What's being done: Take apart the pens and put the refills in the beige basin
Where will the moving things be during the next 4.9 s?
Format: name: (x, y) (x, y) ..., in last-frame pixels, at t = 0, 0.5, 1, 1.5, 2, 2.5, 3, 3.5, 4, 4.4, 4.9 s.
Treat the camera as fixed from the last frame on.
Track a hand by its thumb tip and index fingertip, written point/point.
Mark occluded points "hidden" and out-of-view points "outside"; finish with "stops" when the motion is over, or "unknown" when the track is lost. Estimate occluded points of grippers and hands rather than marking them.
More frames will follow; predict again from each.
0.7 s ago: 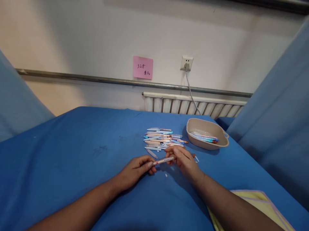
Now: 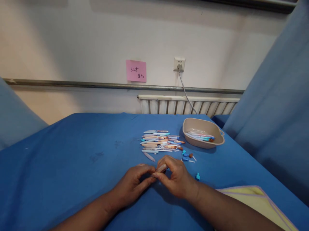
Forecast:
pale pink patterned pen: (160, 169) (158, 165) (177, 134) hidden hidden hidden hidden hidden hidden hidden hidden
left hand: (156, 180)/(158, 178) (156, 174)/(159, 174) (179, 138)/(178, 137) (198, 131)/(198, 128) (183, 129)/(182, 128) (145, 157)/(149, 155) (151, 162)/(151, 163) (148, 159)/(149, 161) (147, 159)/(147, 160) (147, 159)/(147, 161) (146, 160)/(148, 157)
right hand: (156, 174)/(159, 174) (153, 172)/(155, 171) (154, 165)/(155, 165) unknown

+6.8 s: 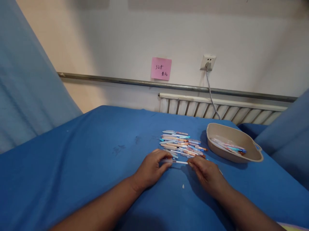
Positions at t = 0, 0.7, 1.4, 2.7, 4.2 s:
translucent grey pen front section: (168, 160) (172, 168) hidden (165, 149) (176, 162)
thin white pen refill: (181, 162) (181, 169) hidden (168, 143) hidden
left hand: (171, 164)/(173, 161) (178, 173)/(180, 168) (185, 182)/(190, 186) (168, 152)/(168, 147) (175, 165)/(180, 166)
right hand: (192, 165)/(188, 168) (187, 170)/(183, 168) (181, 177)/(177, 159) (193, 160)/(189, 158) (190, 159)/(189, 157)

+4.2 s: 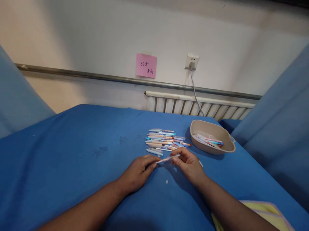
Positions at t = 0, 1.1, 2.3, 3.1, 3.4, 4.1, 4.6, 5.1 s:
translucent grey pen front section: (160, 162) (160, 165) (154, 166) (159, 168) (160, 169) (158, 168) (161, 171) (160, 167)
white patterned pen barrel: (172, 157) (173, 159) (171, 163) (171, 167) (171, 169) (170, 169) (170, 168) (170, 166)
left hand: (158, 165)/(164, 164) (161, 168)/(162, 167) (159, 168)/(163, 167) (161, 170)/(165, 169) (161, 172)/(164, 171) (160, 171)/(164, 171) (162, 173)/(164, 173) (161, 170)/(164, 170)
right hand: (172, 157)/(172, 156) (172, 159)/(171, 158) (169, 165)/(169, 166) (168, 170)/(168, 168) (167, 170)/(169, 174) (166, 173)/(167, 170) (165, 171)/(168, 180) (165, 167)/(167, 172)

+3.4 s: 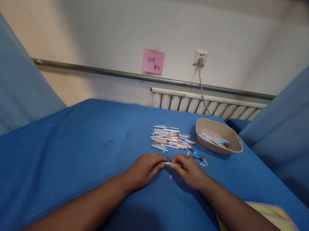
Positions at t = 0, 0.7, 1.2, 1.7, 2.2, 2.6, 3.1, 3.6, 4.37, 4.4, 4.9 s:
translucent grey pen front section: (165, 163) (162, 162) (165, 165) (164, 161) (166, 160) (166, 162) (165, 154) (206, 121) hidden hidden hidden
white patterned pen barrel: (175, 164) (175, 164) (174, 163) (174, 162) (173, 160) (172, 162) (195, 140) (215, 120) hidden hidden hidden
left hand: (165, 166)/(169, 165) (165, 165)/(168, 165) (166, 167)/(168, 168) (165, 164)/(168, 164) (167, 163)/(168, 164) (167, 167)/(168, 166) (164, 159)/(164, 158) (207, 122)/(204, 126) (212, 126)/(211, 123) (212, 126)/(211, 123) (155, 144)/(157, 142)
right hand: (171, 165)/(173, 169) (170, 168)/(171, 164) (169, 166)/(171, 174) (169, 161)/(171, 166) (168, 164)/(169, 162) (166, 165)/(167, 165) (170, 149)/(167, 151) (170, 149)/(166, 153) (167, 156)/(165, 157) (166, 156)/(166, 157) (181, 147)/(176, 144)

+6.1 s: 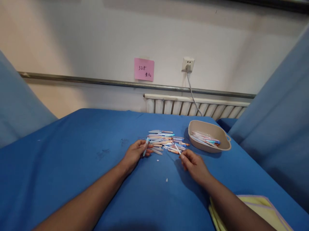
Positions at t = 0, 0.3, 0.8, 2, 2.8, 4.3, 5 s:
light blue pen front section: (146, 148) (151, 153) (159, 156) (167, 167) (160, 153) (161, 166) (162, 168)
thin white pen refill: (178, 150) (172, 156) (177, 154) (176, 163) (166, 149) hidden hidden
cream patterned pen barrel: (173, 151) (173, 151) (173, 151) hidden (177, 148) (175, 163) (172, 167)
left hand: (149, 143)/(150, 145) (156, 149)/(155, 149) (162, 159)/(162, 157) (170, 170)/(171, 170) (163, 157)/(164, 153) (168, 168)/(172, 166) (167, 169)/(171, 166)
right hand: (181, 156)/(181, 160) (178, 155)/(179, 160) (182, 153)/(183, 158) (181, 154)/(173, 151) (182, 149)/(179, 152) (174, 164)/(172, 163) (172, 164)/(174, 171)

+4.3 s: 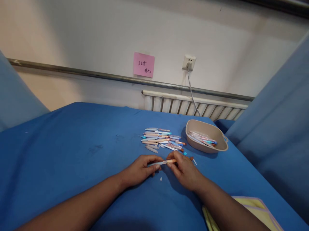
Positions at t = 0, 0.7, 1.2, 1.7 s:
cream patterned pen barrel: (170, 162) (167, 166) (166, 167) (166, 169)
right hand: (169, 163)/(167, 162) (167, 163)/(169, 170) (166, 166)/(168, 172) (165, 167)/(167, 173)

